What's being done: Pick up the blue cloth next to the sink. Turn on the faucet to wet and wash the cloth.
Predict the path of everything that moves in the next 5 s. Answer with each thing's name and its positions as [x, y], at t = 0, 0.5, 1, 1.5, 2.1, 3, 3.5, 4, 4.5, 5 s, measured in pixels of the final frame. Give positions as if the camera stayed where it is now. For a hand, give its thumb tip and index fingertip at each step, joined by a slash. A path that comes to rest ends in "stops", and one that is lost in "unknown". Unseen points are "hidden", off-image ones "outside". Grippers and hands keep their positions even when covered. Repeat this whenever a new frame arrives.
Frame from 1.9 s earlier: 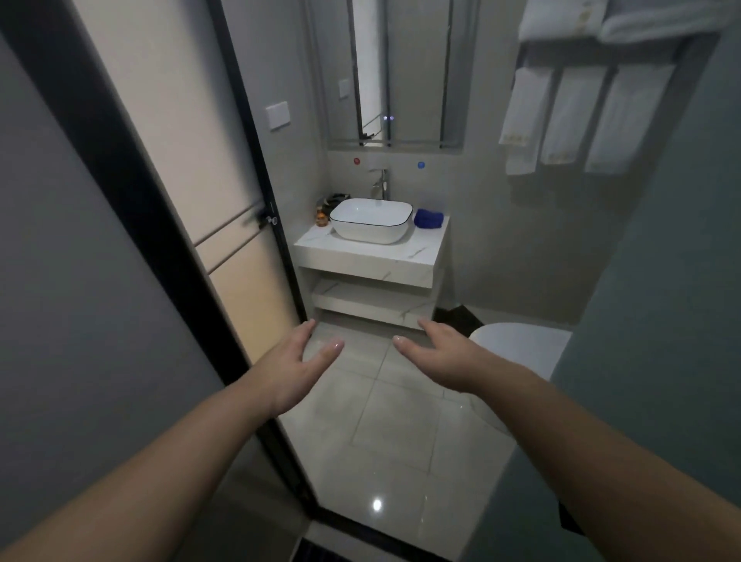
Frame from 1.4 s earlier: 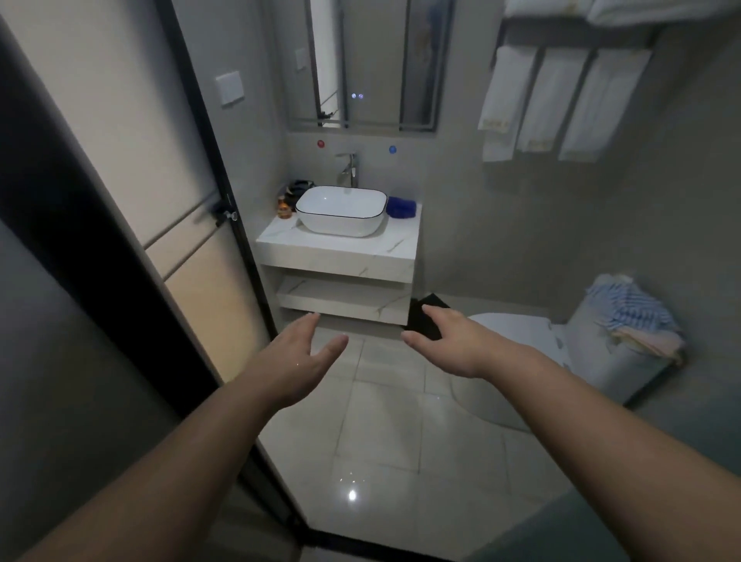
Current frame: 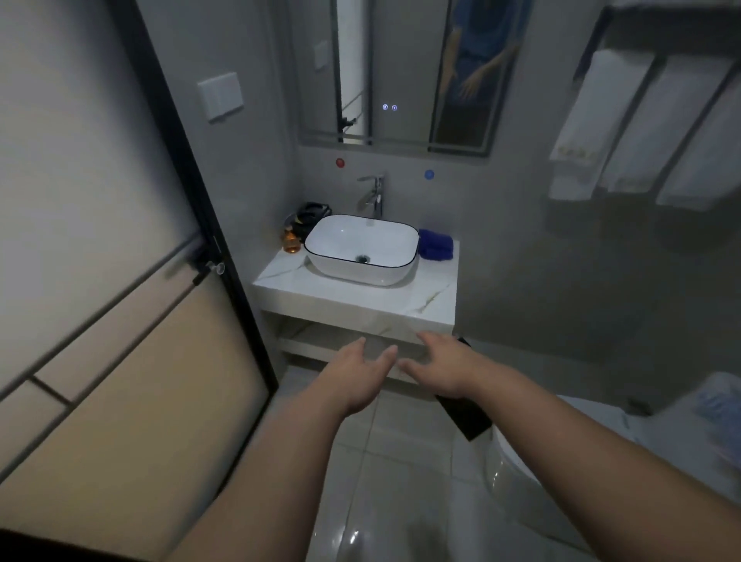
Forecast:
blue cloth: [435, 245] [435, 245] [435, 245] [435, 245] [433, 237] [428, 168] [390, 182] [367, 234] stops
left hand: [394, 347]/[359, 336] [350, 297]/[327, 288] [323, 227]/[312, 225] [358, 206]/[348, 202] [388, 192]/[384, 184] [395, 194]/[394, 186] [372, 188]/[376, 192] [357, 206]/[357, 210] [367, 168]/[368, 172] [351, 239]/[353, 239]
right hand: [398, 361]/[419, 331] [391, 286]/[404, 271] [349, 242]/[367, 234] [376, 216]/[389, 213] [430, 226]/[433, 226] [429, 138]/[432, 145] [400, 129]/[403, 135] [382, 218]/[387, 222] [387, 237]/[388, 246] [410, 235]/[417, 246]

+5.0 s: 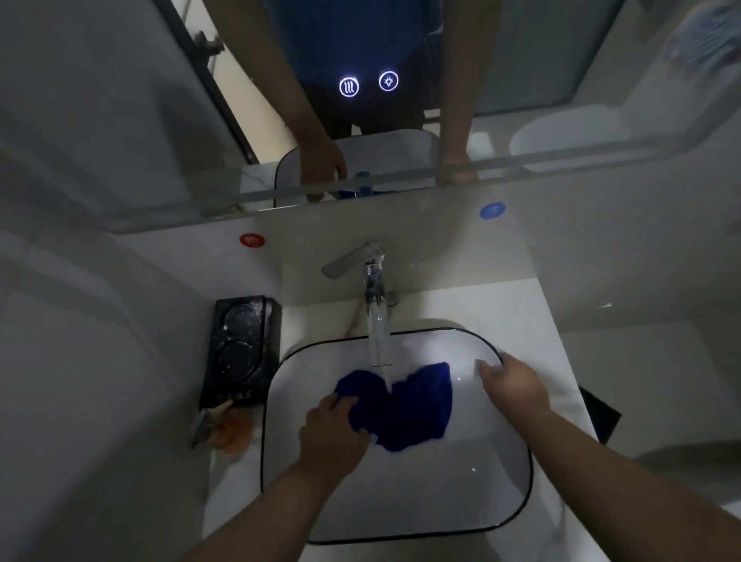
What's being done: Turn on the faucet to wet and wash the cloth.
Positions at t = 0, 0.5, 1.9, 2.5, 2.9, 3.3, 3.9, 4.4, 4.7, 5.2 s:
blue cloth: [397, 406] [414, 404] [400, 410] [407, 419] [386, 403] [401, 405] [408, 404] [417, 386] [376, 415] [380, 414]
left hand: [359, 427]/[354, 399] [400, 403]/[378, 383] [392, 418]/[385, 418] [408, 399]/[384, 401] [393, 421]/[380, 433] [391, 427]/[389, 414] [364, 405]/[370, 387] [413, 399]/[396, 373] [368, 394]/[360, 405] [304, 286]/[332, 301]

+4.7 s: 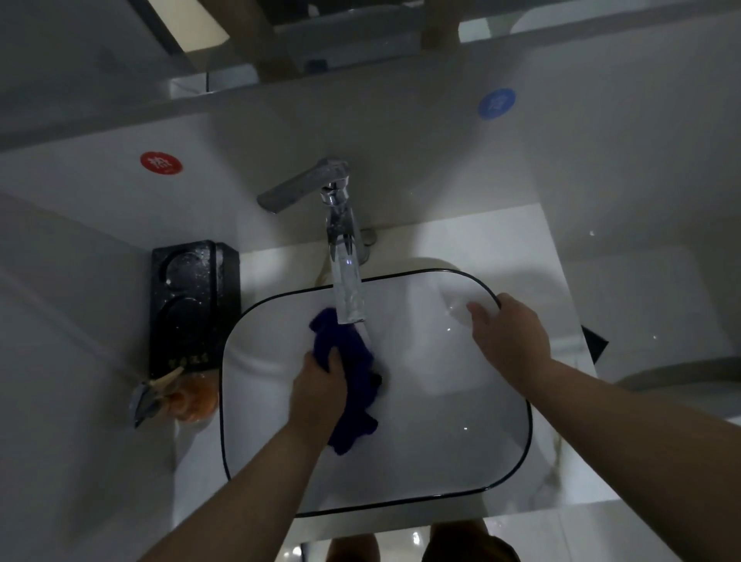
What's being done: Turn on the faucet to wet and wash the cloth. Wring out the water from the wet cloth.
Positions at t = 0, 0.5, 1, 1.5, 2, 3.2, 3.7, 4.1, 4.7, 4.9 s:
blue cloth: [351, 377] [351, 383] [365, 371] [383, 406] [360, 448] [334, 491] [347, 471] [354, 438] [367, 493] [384, 475]
left hand: [343, 350]/[335, 362] [234, 225]/[281, 243] [349, 358]/[330, 362] [371, 414]/[382, 387] [356, 429]/[379, 389] [364, 482]/[360, 458] [383, 494]/[348, 413] [404, 459]/[360, 394] [396, 477]/[409, 437] [420, 464]/[432, 445]
right hand: [474, 303]/[492, 316] [473, 304]/[490, 317] [473, 304]/[490, 316] [474, 309]/[495, 309] [376, 413]/[375, 366] [334, 479]/[357, 367] [366, 408]/[357, 391] [365, 352]/[364, 348] [368, 384]/[368, 378] [364, 369]/[353, 378]

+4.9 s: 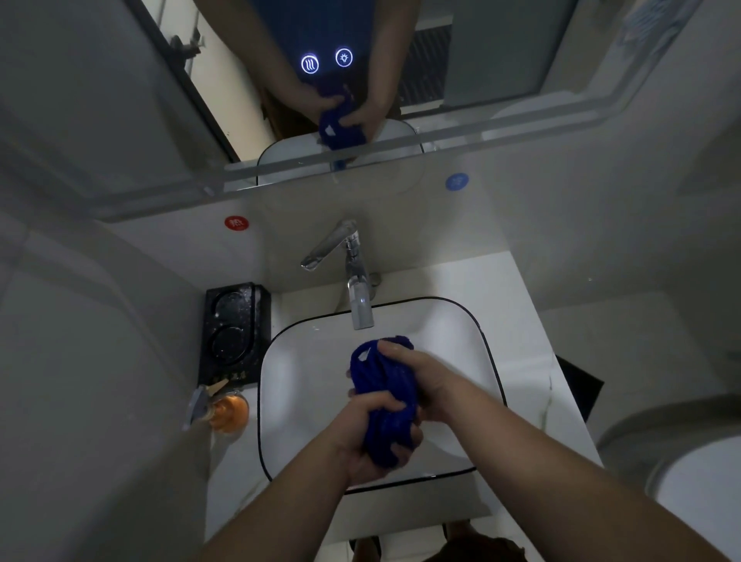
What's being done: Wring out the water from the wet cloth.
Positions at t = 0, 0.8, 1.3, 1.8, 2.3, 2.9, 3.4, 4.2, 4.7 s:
blue cloth: [386, 394] [389, 398] [387, 410] [383, 401] [396, 385] [390, 388] [389, 399] [391, 395] [390, 387]
left hand: [413, 416]/[423, 412] [413, 433]/[420, 429] [423, 423]/[419, 421] [398, 419]/[396, 429] [423, 401]/[437, 404] [407, 409]/[384, 397] [394, 424]/[387, 386] [409, 434]/[405, 433] [410, 406]/[416, 416]
right hand: [372, 352]/[364, 370] [406, 309]/[372, 344] [369, 363]/[368, 364] [372, 353]/[378, 363] [371, 336]/[358, 342] [391, 354]/[385, 363] [388, 363]/[386, 380] [378, 369]/[359, 361] [405, 313]/[367, 338]

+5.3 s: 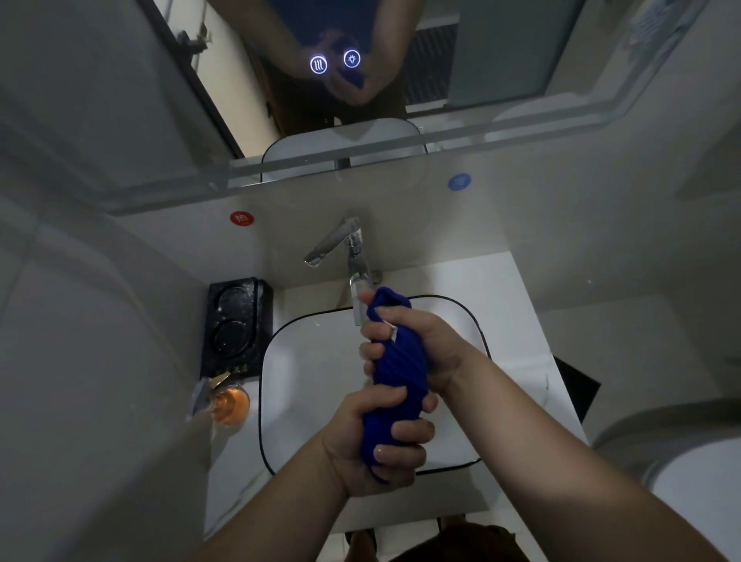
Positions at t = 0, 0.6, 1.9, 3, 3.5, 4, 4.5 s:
blue cloth: [396, 373] [415, 387] [425, 376] [417, 384] [401, 369] [403, 372] [403, 362]
left hand: [416, 397]/[434, 410] [444, 421]/[439, 416] [422, 373]/[459, 422] [448, 407]/[432, 402] [428, 390]/[403, 365] [424, 395]/[398, 383] [425, 379]/[405, 378]
right hand: [372, 317]/[355, 307] [375, 313]/[395, 342] [383, 290]/[324, 283] [375, 303]/[355, 327] [377, 305]/[363, 322] [410, 322]/[389, 329] [417, 296]/[391, 327]

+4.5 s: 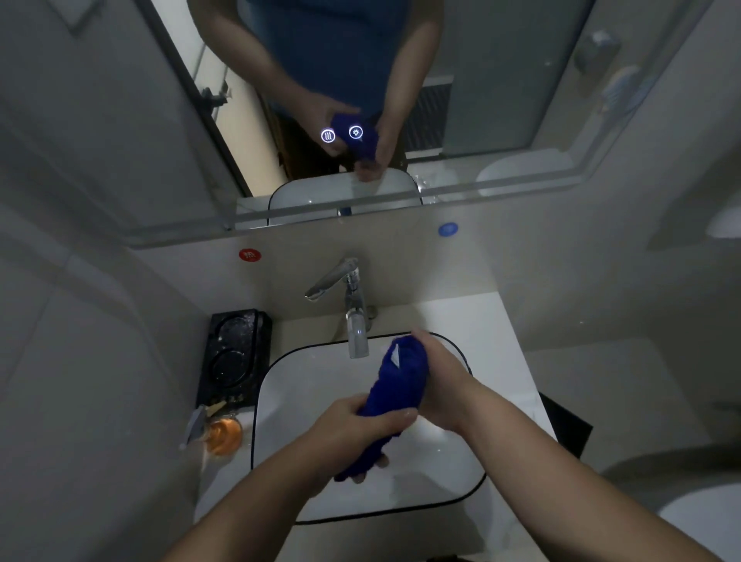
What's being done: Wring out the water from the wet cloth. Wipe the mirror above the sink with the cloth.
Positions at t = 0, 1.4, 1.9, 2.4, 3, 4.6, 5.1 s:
blue cloth: [394, 394] [438, 375] [340, 440] [367, 411] [387, 415] [314, 356] outside
left hand: [412, 409]/[395, 409] [361, 354]/[384, 323] [375, 335]/[388, 317] [342, 316]/[366, 316] [387, 389]/[386, 338] [312, 282]/[314, 298] unknown
right hand: [407, 332]/[383, 361] [431, 406]/[468, 373] [407, 373]/[387, 332] [429, 392]/[431, 370] [436, 352]/[409, 345] [360, 360]/[349, 382] outside

